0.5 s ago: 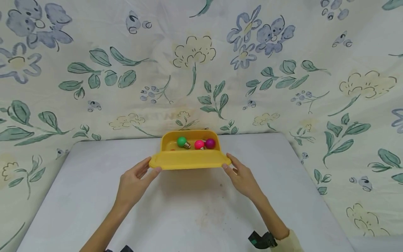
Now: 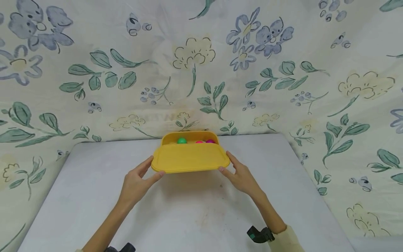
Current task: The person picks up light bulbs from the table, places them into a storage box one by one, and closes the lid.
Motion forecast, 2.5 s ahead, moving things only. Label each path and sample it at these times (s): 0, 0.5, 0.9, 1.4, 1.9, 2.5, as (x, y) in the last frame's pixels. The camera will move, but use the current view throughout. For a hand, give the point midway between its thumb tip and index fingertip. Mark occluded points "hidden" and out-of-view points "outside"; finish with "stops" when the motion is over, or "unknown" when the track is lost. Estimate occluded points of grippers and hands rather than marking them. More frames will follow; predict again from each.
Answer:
yellow plastic lid: (190, 157) (190, 153) (191, 149) (191, 148) (191, 148) hidden
left hand: (149, 163) (152, 160) (154, 157) (157, 156) (157, 155) unknown
right hand: (212, 159) (210, 157) (209, 154) (207, 153) unknown

